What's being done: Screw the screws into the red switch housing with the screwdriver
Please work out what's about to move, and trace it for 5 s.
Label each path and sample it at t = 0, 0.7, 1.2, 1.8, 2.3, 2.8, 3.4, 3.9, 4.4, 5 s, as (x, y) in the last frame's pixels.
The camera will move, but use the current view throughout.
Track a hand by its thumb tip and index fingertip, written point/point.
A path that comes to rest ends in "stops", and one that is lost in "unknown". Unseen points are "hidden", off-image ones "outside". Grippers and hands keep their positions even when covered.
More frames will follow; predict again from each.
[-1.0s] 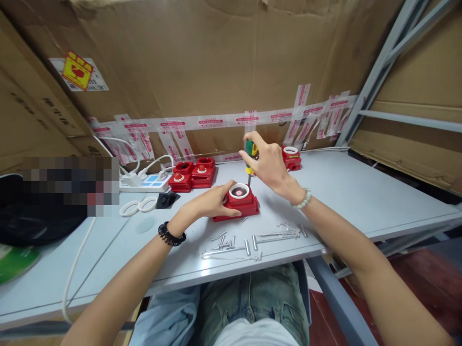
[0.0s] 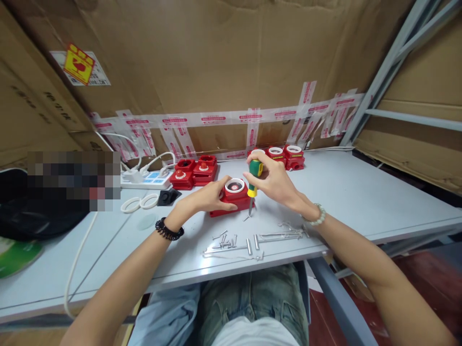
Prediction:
green and yellow screwdriver: (253, 186) (268, 163) (265, 165) (263, 166) (251, 168) (255, 167) (249, 169) (252, 168) stops
small silver screw: (247, 218) (250, 194) (250, 195) (250, 196) (249, 197) hidden hidden hidden hidden hidden
right hand: (247, 174)/(249, 166) (265, 148)/(272, 140) (260, 153)/(267, 145) (258, 153)/(262, 145) (251, 158)/(239, 146) (252, 154)/(248, 141) (239, 163)/(234, 145) (242, 156)/(243, 143) (245, 160)/(238, 141) (250, 169)/(240, 142)

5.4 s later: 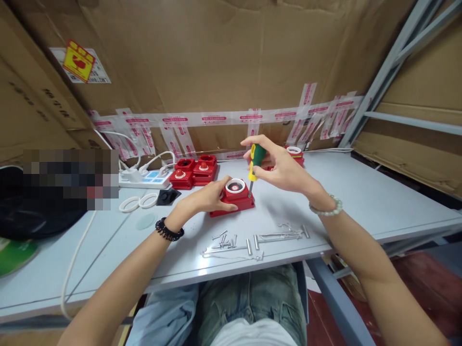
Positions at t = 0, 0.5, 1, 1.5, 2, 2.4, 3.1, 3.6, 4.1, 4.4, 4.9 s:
green and yellow screwdriver: (254, 168) (253, 169) (253, 169) (249, 169) (252, 169) (254, 168) (241, 194) (242, 191) (252, 161) (248, 164) (246, 166)
red switch housing with white ring: (232, 200) (232, 200) (232, 200) (232, 201) (232, 200) (232, 201) (231, 201) (233, 202) (251, 204) stops
small silver screw: hidden hidden hidden hidden hidden hidden (233, 236) (234, 232) (229, 191) (227, 194) (228, 195)
left hand: (238, 208)/(232, 190) (238, 208)/(232, 190) (237, 208)/(231, 190) (238, 208)/(232, 189) (237, 208)/(233, 189) (236, 209)/(233, 183) (222, 212)/(221, 192) (224, 213)/(223, 191) (241, 219)/(235, 198) stops
right hand: (250, 168)/(240, 147) (244, 165)/(240, 148) (242, 163)/(247, 152) (237, 164)/(243, 152) (244, 169)/(247, 150) (245, 163)/(248, 149) (231, 190)/(238, 173) (233, 188)/(240, 169) (247, 152)/(262, 141) (242, 155)/(256, 142) (239, 160)/(251, 146)

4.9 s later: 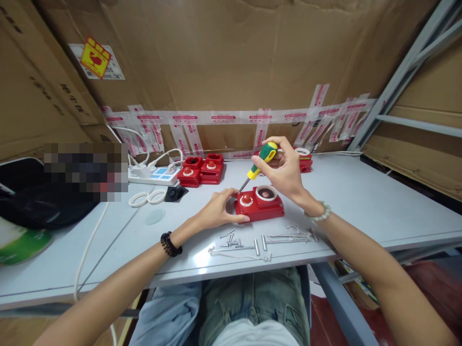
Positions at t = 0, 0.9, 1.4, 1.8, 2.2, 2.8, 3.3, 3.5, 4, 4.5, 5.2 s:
green and yellow screwdriver: (258, 166) (239, 164) (238, 165) (240, 167) (243, 167) (241, 163) (242, 164) (239, 161) (240, 164) stops
left hand: (249, 220)/(242, 196) (249, 219)/(241, 199) (249, 219)/(241, 199) (249, 219)/(241, 199) (248, 206)/(243, 186) (247, 175)/(235, 160) (247, 174)/(233, 161) (241, 170)/(234, 160) (244, 172)/(240, 169) (250, 216)/(252, 185) (250, 215)/(251, 187)
right hand: (251, 159)/(263, 146) (233, 155)/(230, 140) (229, 161)/(224, 146) (225, 160)/(228, 152) (227, 152)/(238, 155) (231, 158)/(238, 144) (230, 156)/(237, 149) (237, 157)/(230, 141) (238, 158)/(225, 145) (228, 145)/(242, 153) (224, 151)/(239, 153)

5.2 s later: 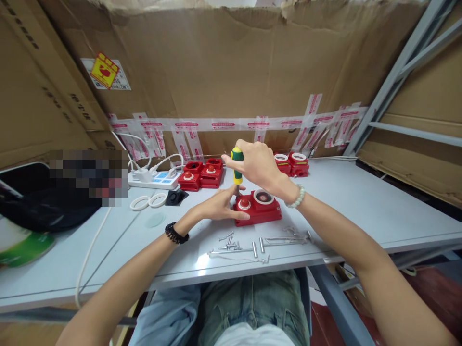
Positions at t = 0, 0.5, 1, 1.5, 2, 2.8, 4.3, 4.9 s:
green and yellow screwdriver: (238, 171) (246, 198) (242, 202) (251, 195) (262, 181) (258, 185) (242, 178) (242, 179)
small silver screw: hidden (232, 235) (233, 232) (233, 226) (241, 212) (241, 214) hidden hidden
left hand: (248, 217)/(249, 191) (247, 219)/(246, 205) (246, 218)/(244, 209) (246, 218)/(247, 203) (243, 225)/(249, 202) (242, 225)/(250, 201) (247, 189)/(239, 184) (244, 187)/(238, 186)
right hand: (223, 157)/(237, 158) (239, 180)/(248, 184) (233, 192)/(240, 194) (245, 178)/(254, 183) (258, 162)/(266, 169) (253, 168)/(262, 174) (228, 168)/(237, 164) (232, 171)/(231, 161)

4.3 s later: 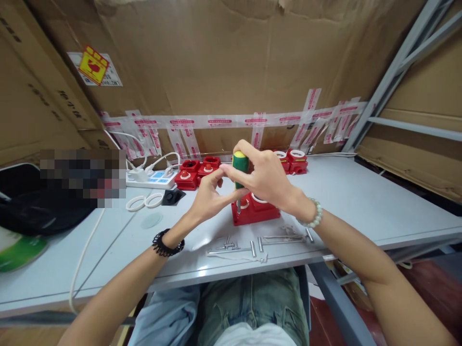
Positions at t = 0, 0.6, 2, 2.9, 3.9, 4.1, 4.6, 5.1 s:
green and yellow screwdriver: (240, 177) (239, 177) (242, 178) (240, 180) (247, 186) (246, 184) (262, 177) (326, 175)
red switch housing with white ring: (256, 210) (256, 210) (256, 210) (256, 210) (256, 209) (255, 209) (256, 207) (225, 201)
left hand: (245, 188)/(237, 182) (242, 186)/(236, 185) (246, 194)/(233, 175) (245, 191)/(234, 186) (248, 222)/(252, 197) (248, 222)/(248, 199) (247, 221)/(250, 193) (221, 208)/(223, 181)
right hand: (225, 166)/(234, 162) (229, 170)/(227, 159) (234, 177)/(229, 156) (229, 179)/(237, 158) (240, 189)/(228, 177) (235, 168)/(240, 162) (251, 158)/(263, 163) (319, 153)/(322, 153)

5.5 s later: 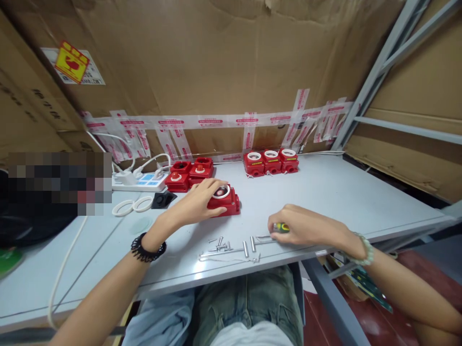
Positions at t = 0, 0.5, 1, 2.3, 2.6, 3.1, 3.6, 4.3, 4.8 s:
green and yellow screwdriver: (277, 229) (289, 196) (265, 198) (299, 158) (289, 168) (287, 167) (288, 168) (291, 175) (284, 168)
metal T-wrench with chain: (279, 237) (283, 216) (276, 210) stops
left hand: (226, 208)/(228, 187) (226, 207)/(229, 187) (226, 208)/(230, 187) (256, 200)/(264, 193) (248, 187)/(248, 181) (246, 181)/(241, 173) (244, 180)/(239, 173) (242, 176)/(234, 175) (242, 180)/(241, 178)
right hand: (276, 235)/(275, 237) (283, 200)/(280, 203) (268, 205)/(268, 205) (311, 138)/(307, 138) (299, 147)/(293, 151) (305, 144)/(299, 149) (306, 145)/(302, 151) (310, 162)/(305, 166) (302, 149)/(300, 154)

